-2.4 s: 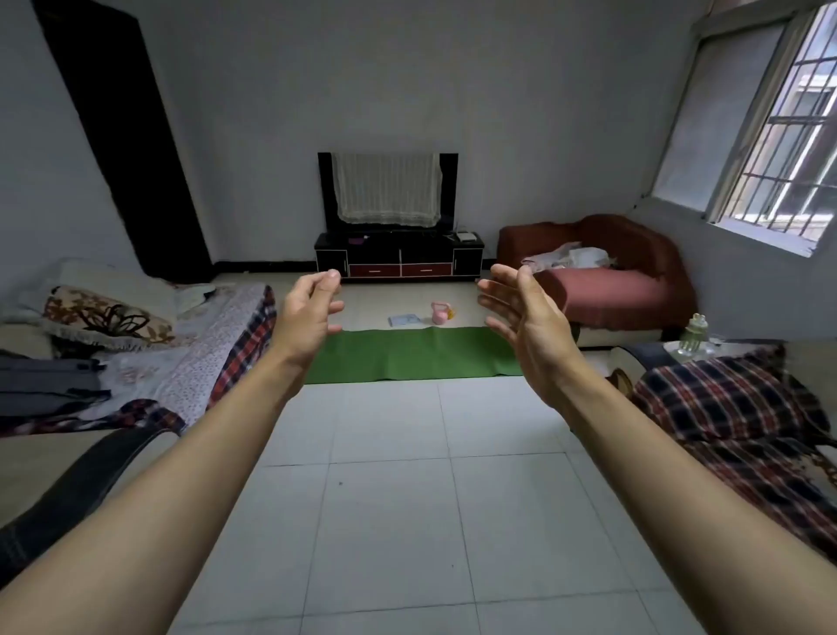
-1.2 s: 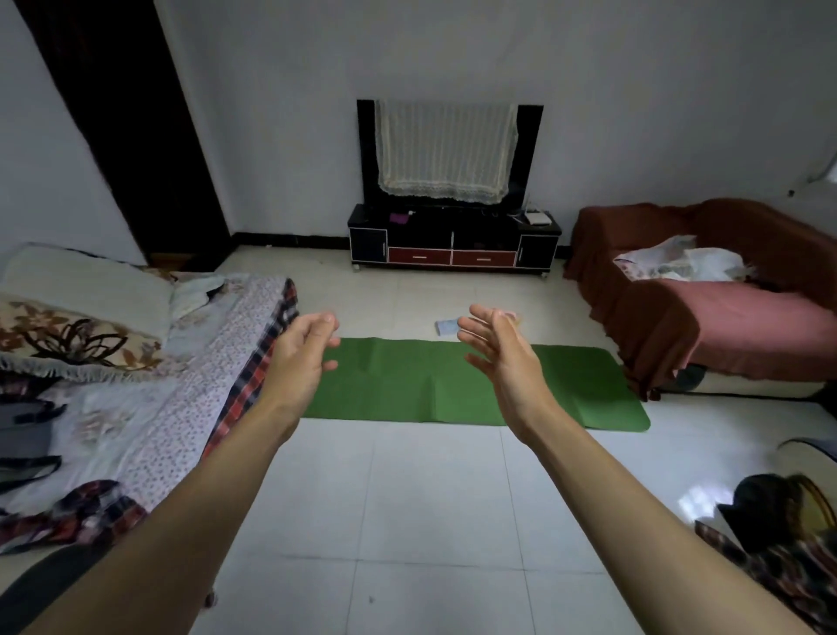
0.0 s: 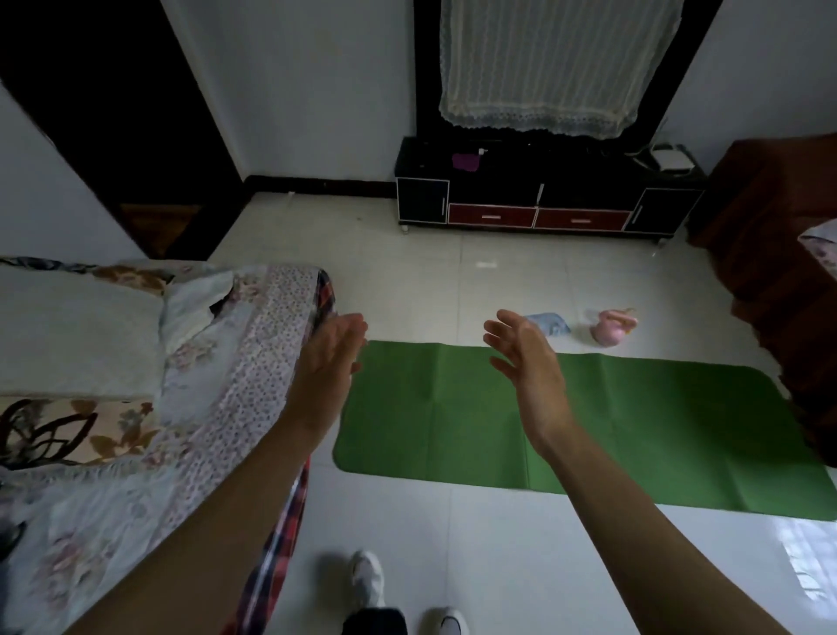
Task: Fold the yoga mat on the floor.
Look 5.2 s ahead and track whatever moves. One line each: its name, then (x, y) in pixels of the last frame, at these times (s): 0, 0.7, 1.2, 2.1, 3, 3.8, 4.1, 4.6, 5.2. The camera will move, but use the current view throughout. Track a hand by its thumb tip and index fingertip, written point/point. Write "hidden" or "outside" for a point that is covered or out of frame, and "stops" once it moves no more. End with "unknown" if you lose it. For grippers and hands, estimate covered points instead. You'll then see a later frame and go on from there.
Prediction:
green and navy yoga mat: (579, 422) (579, 422) (579, 422) (579, 422) (490, 399) (491, 393) (494, 382) (491, 372) (502, 384)
left hand: (359, 324)/(367, 318) (363, 362)/(367, 362) (385, 421)/(387, 416) (388, 480)/(393, 465) (395, 412)/(394, 411) (414, 403)/(414, 372) (420, 389)/(413, 361) (438, 384)/(437, 363) (443, 380)/(440, 363)
right hand: (521, 320)/(495, 311) (437, 358)/(429, 354) (435, 423)/(431, 418) (415, 485)/(415, 458) (434, 419)/(432, 422) (444, 363)/(441, 362) (441, 348)/(437, 346) (437, 345)/(434, 338) (459, 379)/(467, 368)

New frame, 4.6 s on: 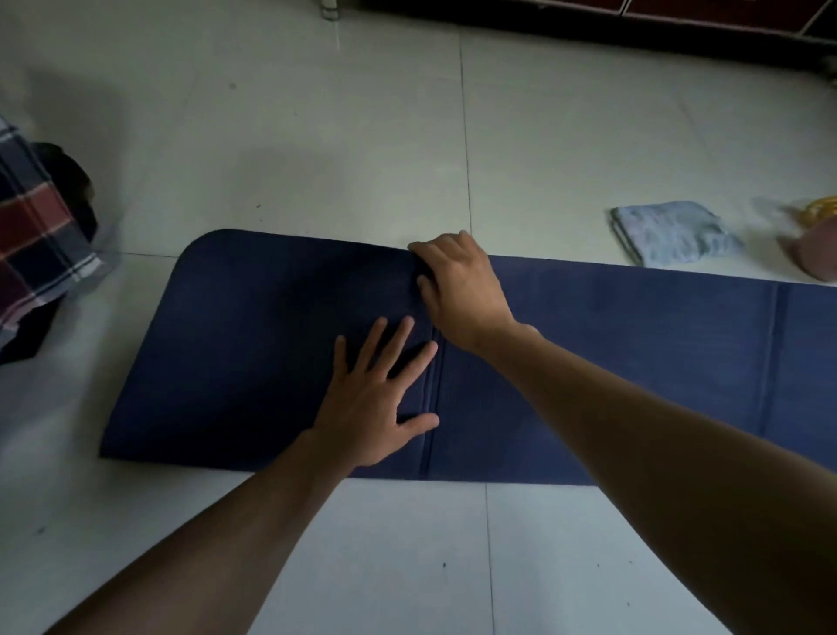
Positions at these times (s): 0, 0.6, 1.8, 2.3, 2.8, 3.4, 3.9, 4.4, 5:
green and navy yoga mat: (569, 351) (610, 378) (668, 416) (618, 394) (494, 380) (596, 360) (709, 376) (710, 388) (651, 380)
left hand: (438, 417)/(430, 342) (447, 392)/(435, 336) (482, 422)/(458, 381) (374, 385)/(343, 348) (268, 416)/(229, 448) (467, 337)/(462, 286) (618, 434)/(618, 360) (614, 414)/(574, 382) (473, 349)/(443, 316)
right hand: (432, 278)/(420, 253) (496, 386)/(516, 348) (547, 457)/(543, 420) (441, 378)/(445, 322) (354, 397)/(370, 366) (509, 223)/(452, 250) (739, 321)/(707, 317) (627, 366)/(639, 333) (525, 398)/(547, 353)

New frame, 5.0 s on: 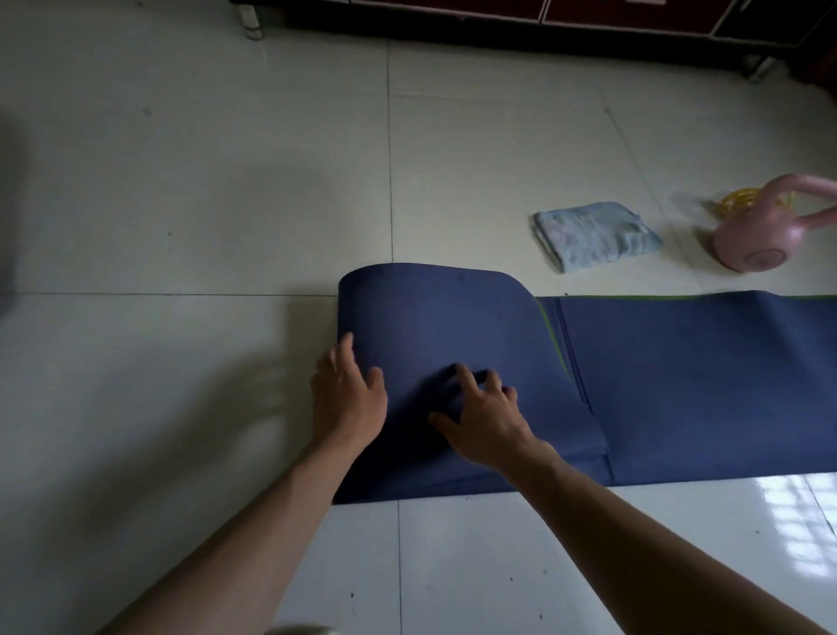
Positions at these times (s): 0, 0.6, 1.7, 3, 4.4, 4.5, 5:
green and navy yoga mat: (556, 386) (561, 382) outside (775, 373) (774, 387) (784, 387) outside
left hand: (375, 369)/(348, 337) (421, 341)/(373, 314) outside outside (711, 318)/(631, 315) (729, 315)/(651, 312) (779, 257)/(798, 252)
right hand: (430, 415)/(455, 367) (420, 341)/(451, 299) (804, 292)/(814, 272) outside (799, 336)/(829, 315) (789, 334)/(807, 304) (782, 310)/(805, 250)

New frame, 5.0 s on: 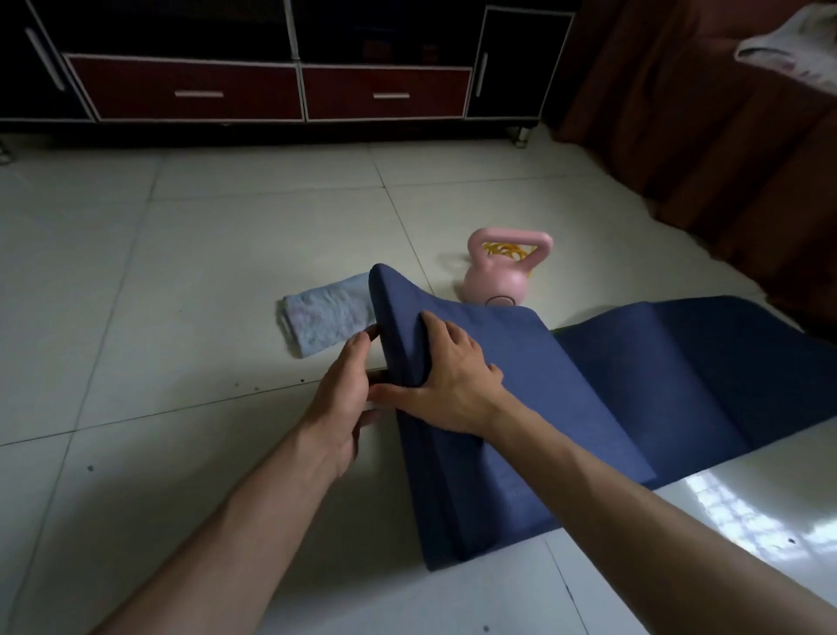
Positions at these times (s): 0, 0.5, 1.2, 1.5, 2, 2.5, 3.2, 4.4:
green and navy yoga mat: (536, 412) (708, 339) (754, 331) (706, 356) (697, 369) (693, 368) (720, 351) (820, 289)
left hand: (365, 330)/(396, 319) (656, 315)/(674, 257) (753, 327)/(760, 273) (734, 343)/(720, 314) (680, 309)/(641, 296) (677, 323)/(652, 319) (689, 301)/(653, 306) (724, 276)/(746, 170)
right hand: (366, 389)/(418, 313) (702, 262)/(689, 224) (827, 262)/(824, 231) (741, 341)/(750, 323) (804, 363)/outside (796, 376)/(797, 409) (832, 355)/(828, 369) outside

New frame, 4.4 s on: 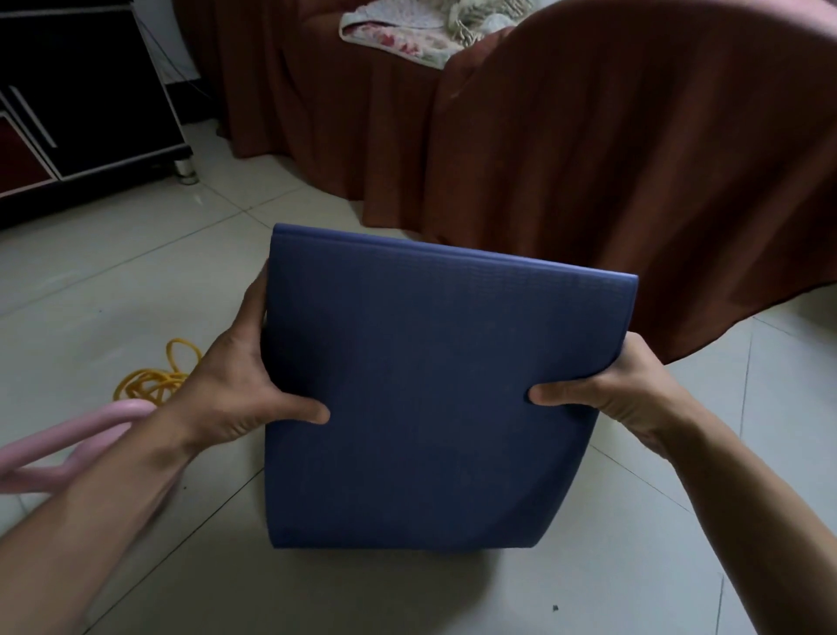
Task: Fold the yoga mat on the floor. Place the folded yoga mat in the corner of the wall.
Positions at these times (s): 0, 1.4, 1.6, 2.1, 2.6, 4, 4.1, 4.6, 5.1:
green and navy yoga mat: (432, 393) (412, 490) (413, 488) (417, 499) (419, 498) hidden hidden hidden hidden
left hand: (329, 418)/(288, 256) (342, 414)/(331, 421) (348, 415)/(336, 420) (348, 452)/(336, 458) (342, 458)/(313, 464) unknown
right hand: (538, 412)/(539, 345) (480, 381)/(486, 402) (490, 412)/(481, 433) (493, 464)/(493, 480) (494, 465)/(508, 476) unknown

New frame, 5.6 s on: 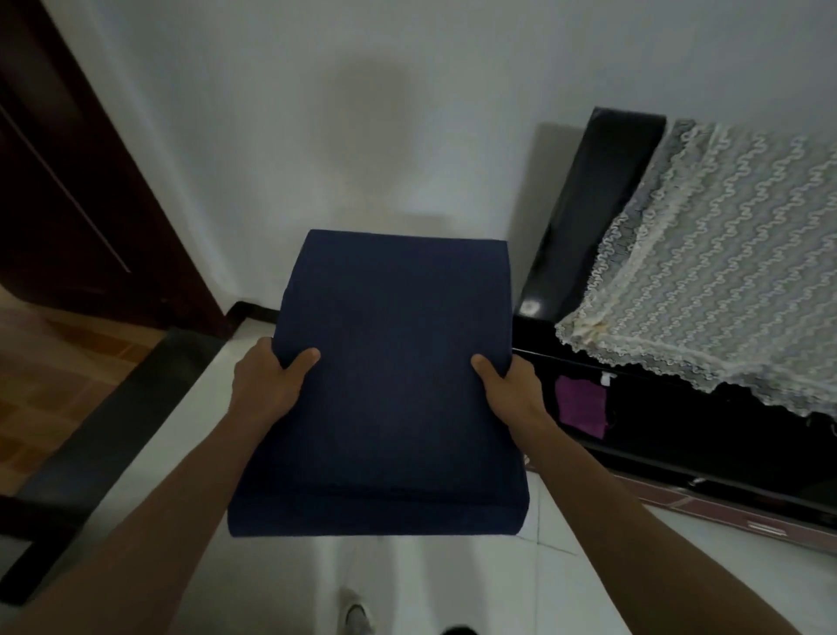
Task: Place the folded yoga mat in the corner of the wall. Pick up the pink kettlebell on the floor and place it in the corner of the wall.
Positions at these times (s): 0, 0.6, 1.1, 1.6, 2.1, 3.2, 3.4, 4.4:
green and navy yoga mat: (390, 382) (363, 381) (379, 413) (401, 456) (410, 451) (402, 445) stops
left hand: (316, 345)/(290, 346) (314, 272)/(297, 279) (334, 307)/(327, 308) (358, 365)/(353, 365) (368, 378)/(363, 379) (414, 255)/(416, 262) (426, 199)/(434, 210) (632, 316)/(639, 344)
right hand: (475, 353)/(487, 357) (413, 292)/(420, 300) (405, 321)/(415, 328) (415, 379)/(421, 384) (421, 388)/(425, 391) (439, 275)/(449, 277) (452, 218)/(461, 224) (696, 441)/(713, 447)

